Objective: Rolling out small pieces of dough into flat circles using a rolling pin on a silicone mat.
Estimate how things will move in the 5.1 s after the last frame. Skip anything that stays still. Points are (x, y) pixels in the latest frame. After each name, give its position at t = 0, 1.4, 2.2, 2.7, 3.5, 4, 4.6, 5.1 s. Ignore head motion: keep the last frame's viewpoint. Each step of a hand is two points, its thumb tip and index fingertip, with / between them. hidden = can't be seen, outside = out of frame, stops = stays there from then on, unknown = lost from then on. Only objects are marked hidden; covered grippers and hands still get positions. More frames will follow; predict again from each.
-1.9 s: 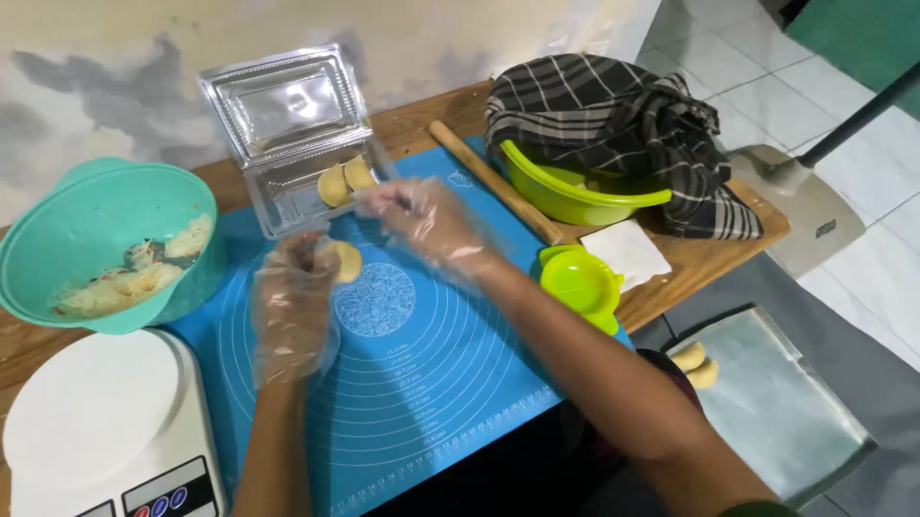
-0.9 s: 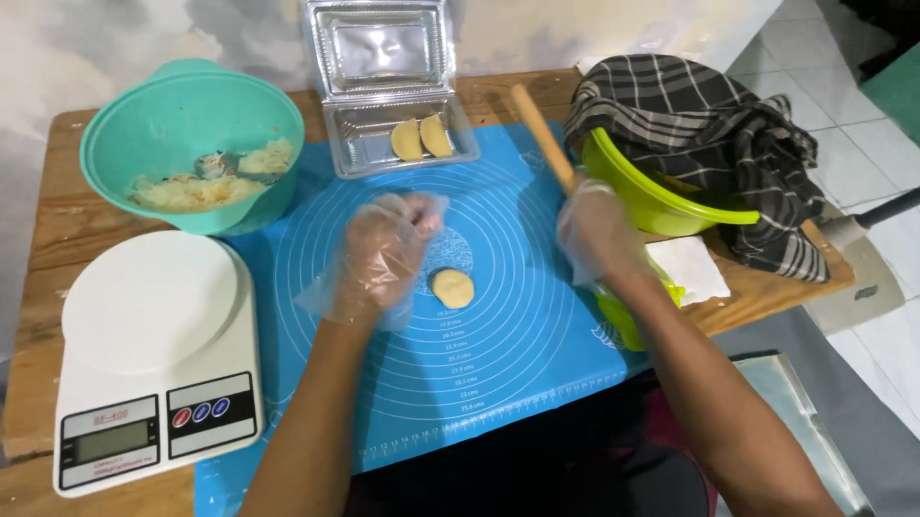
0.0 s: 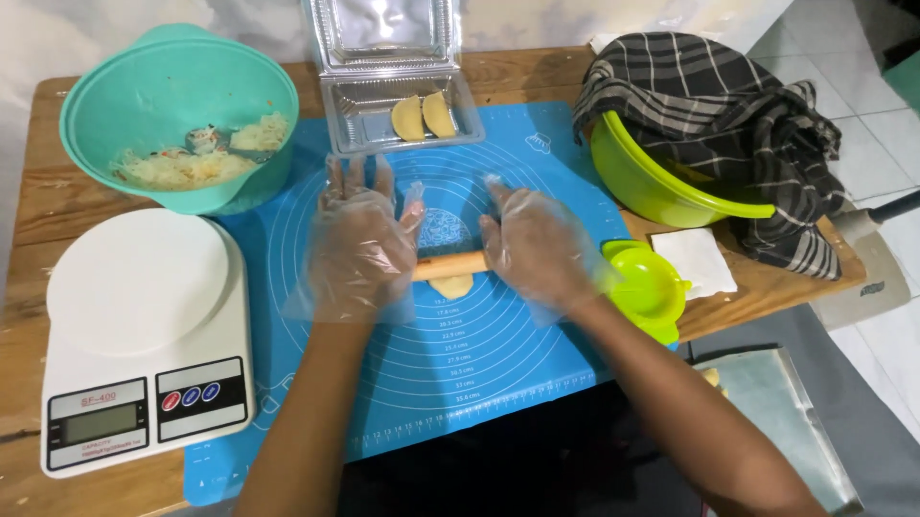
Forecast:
small round piece of dough: (450, 279) (450, 279) (457, 300) (464, 315) (468, 321) (456, 276) (448, 246) (456, 286)
wooden rolling pin: (446, 266) (454, 274) (463, 295) (468, 313) (476, 318) (456, 271) (449, 242) (458, 282)
left hand: (419, 203)/(381, 163) (408, 250)/(383, 220) (412, 291)/(387, 235) (420, 321)/(397, 255) (410, 332)/(391, 263) (376, 232)/(367, 186) (370, 201)/(355, 146) (387, 249)/(385, 232)
right hand: (472, 226)/(502, 223) (502, 250)/(487, 195) (515, 269)/(497, 216) (525, 295)/(505, 252) (534, 293)/(511, 240) (522, 229)/(499, 175) (527, 186)/(505, 130) (518, 260)/(519, 261)

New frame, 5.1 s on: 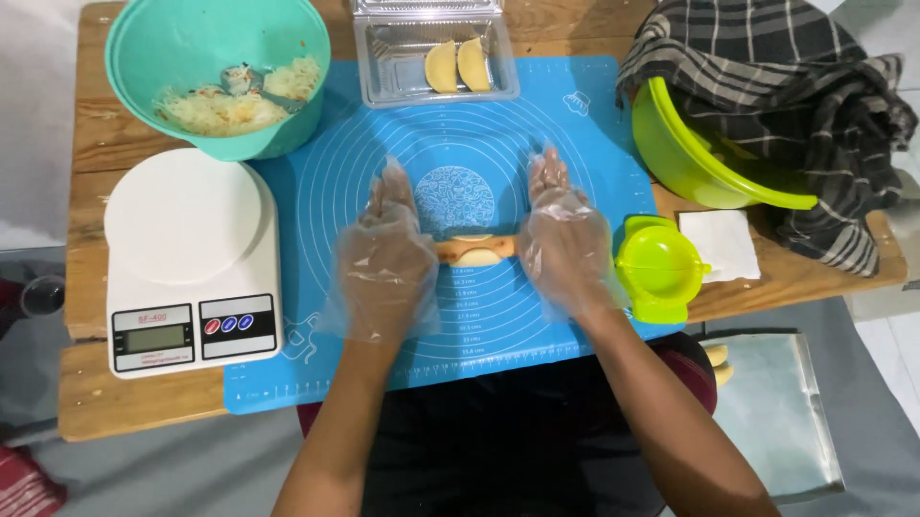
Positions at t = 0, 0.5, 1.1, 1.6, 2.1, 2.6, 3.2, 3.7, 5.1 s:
small round piece of dough: (474, 251) (481, 284) (489, 308) (489, 300) (489, 292) (474, 254) (465, 266) (465, 266) (470, 281)
wooden rolling pin: (476, 250) (484, 285) (493, 311) (471, 308) (489, 288) (495, 322) (460, 269) (464, 263) (470, 278)
left hand: (409, 213)/(409, 196) (418, 277)/(402, 239) (431, 314)/(414, 267) (480, 337)/(485, 296) (473, 260)/(464, 241) (469, 227)/(467, 233) (392, 227)/(377, 194) (442, 212)/(409, 163) (425, 268)/(402, 210)
right hand: (539, 229)/(540, 229) (537, 262)/(545, 227) (550, 290)/(556, 234) (547, 307)/(538, 271) (560, 281)/(530, 253) (580, 286)/(571, 289) (533, 292)/(520, 270) (496, 229)/(525, 216) (548, 253)/(557, 227)

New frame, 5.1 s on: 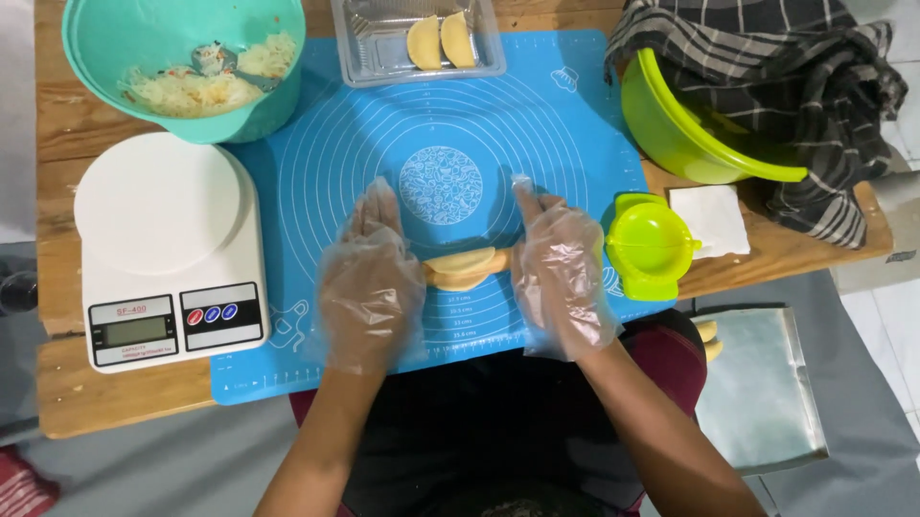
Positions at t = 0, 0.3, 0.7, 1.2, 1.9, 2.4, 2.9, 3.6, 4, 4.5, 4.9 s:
small round piece of dough: (461, 269) (466, 285) (470, 296) (456, 238) (455, 227) (471, 267) (472, 259) (473, 242) (458, 250) (458, 250) (454, 222)
wooden rolling pin: (461, 266) (467, 284) (470, 294) (456, 239) (455, 226) (475, 264) (478, 255) (496, 297) (452, 235) (457, 248) (452, 225)
left hand: (414, 257)/(389, 197) (415, 281)/(400, 209) (413, 294)/(398, 216) (383, 199)/(372, 134) (385, 208)/(370, 134) (469, 286)/(448, 253) (465, 247)/(444, 262) (450, 214)/(458, 236) (338, 216)/(333, 209) (439, 189)/(392, 155) (419, 144)/(390, 120)
right hand: (539, 238)/(548, 211) (537, 258)/(534, 212) (541, 261)/(542, 209) (532, 197)/(542, 155) (536, 185)/(559, 141) (534, 243)/(546, 195) (532, 261)/(517, 240) (588, 259)/(575, 246) (540, 270)/(519, 236) (513, 195)/(513, 168) (488, 159)/(518, 113)

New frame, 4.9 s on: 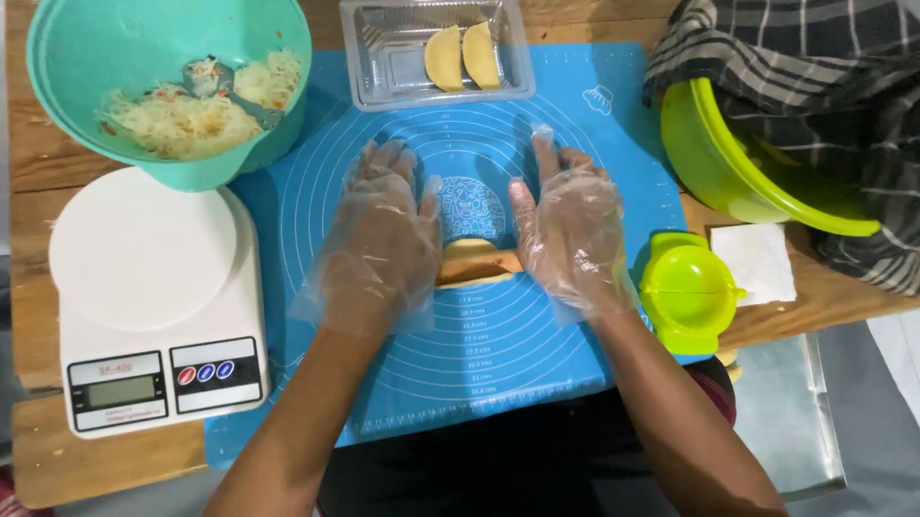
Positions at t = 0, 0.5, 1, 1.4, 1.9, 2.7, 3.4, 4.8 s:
small round piece of dough: (471, 263) (469, 248) (478, 292) (484, 319) (487, 316) (476, 307) (480, 323) (469, 282)
wooden rolling pin: (469, 267) (469, 248) (478, 291) (484, 315) (496, 314) (475, 384) (467, 309) (466, 285)
left hand: (436, 180)/(402, 146) (430, 170)/(401, 135) (454, 248)/(405, 209) (454, 297)/(422, 239) (486, 359)/(469, 311) (456, 287)/(456, 271) (416, 287)/(389, 259) (424, 223)/(379, 176)
right hand: (512, 193)/(547, 141) (516, 161)/(558, 116) (515, 223)/(537, 173) (516, 250)/(524, 204) (547, 256)/(546, 201) (586, 375)/(569, 360) (569, 324)/(571, 310) (523, 212)/(562, 183)

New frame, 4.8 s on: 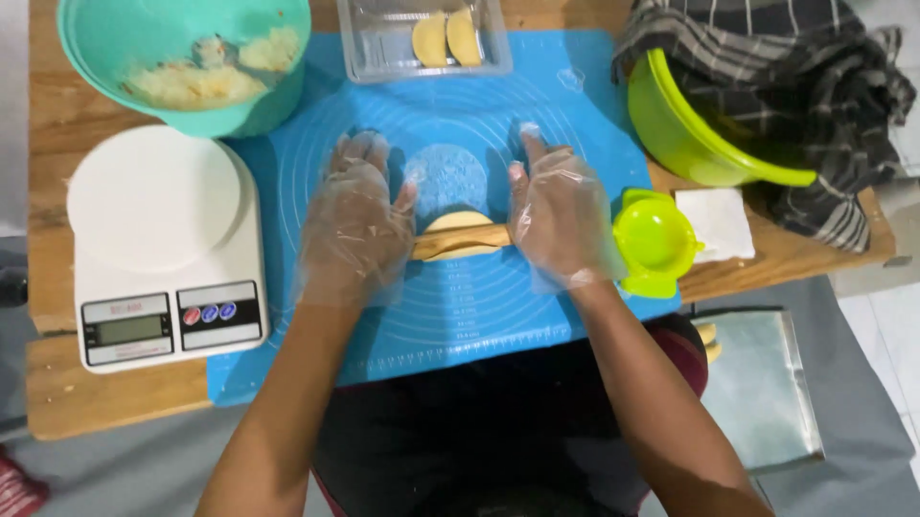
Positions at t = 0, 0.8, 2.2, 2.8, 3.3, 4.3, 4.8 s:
small round piece of dough: (460, 236) (474, 296) (484, 255) (471, 263) (453, 270) stops
wooden rolling pin: (457, 241) (471, 292) (483, 258) (470, 318) (493, 247) (458, 233) (454, 220)
left hand: (418, 182)/(377, 142) (431, 269)/(403, 219) (456, 259)/(446, 254) (456, 249)/(450, 248) (390, 261)/(368, 293) (421, 165)/(389, 126) (410, 146)/(374, 103)
right hand: (507, 171)/(542, 147) (548, 238)/(557, 217) (537, 258)/(530, 212) (566, 327)/(539, 314) (568, 275)/(545, 234) (491, 166)/(521, 124) (487, 150)/(535, 123)

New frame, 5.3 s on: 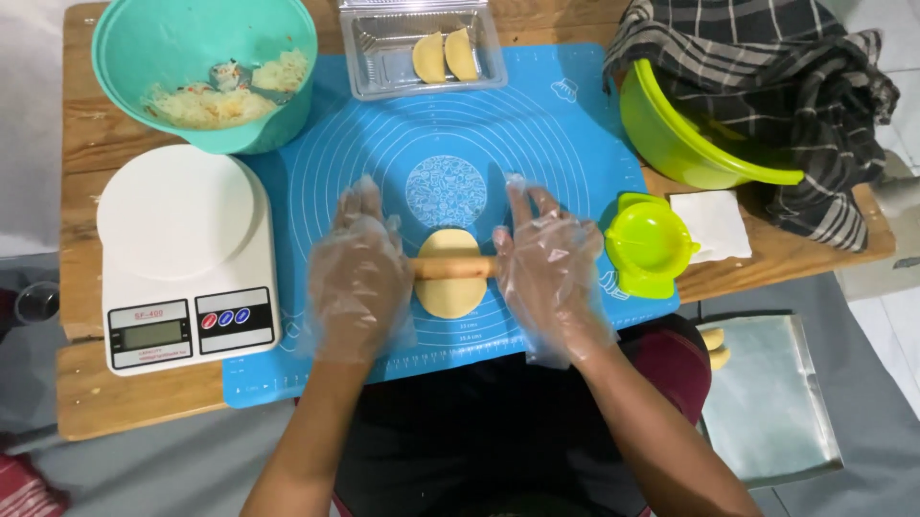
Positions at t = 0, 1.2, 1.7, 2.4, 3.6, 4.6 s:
small round piece of dough: (450, 274) (454, 280) (486, 256) (461, 259) (461, 259) (462, 269)
wooden rolling pin: (453, 267) (485, 378) (648, 252) (460, 274) (454, 217) (461, 263)
left hand: (400, 234)/(372, 190) (446, 265)/(449, 245) (454, 225)/(464, 240) (448, 232)/(406, 182) (405, 132)/(373, 105) (403, 225)/(372, 186)
right hand: (499, 227)/(518, 187) (567, 338)/(552, 332) (616, 329)/(610, 321) (487, 262)/(496, 223) (488, 128)/(511, 102) (505, 206)/(521, 178)

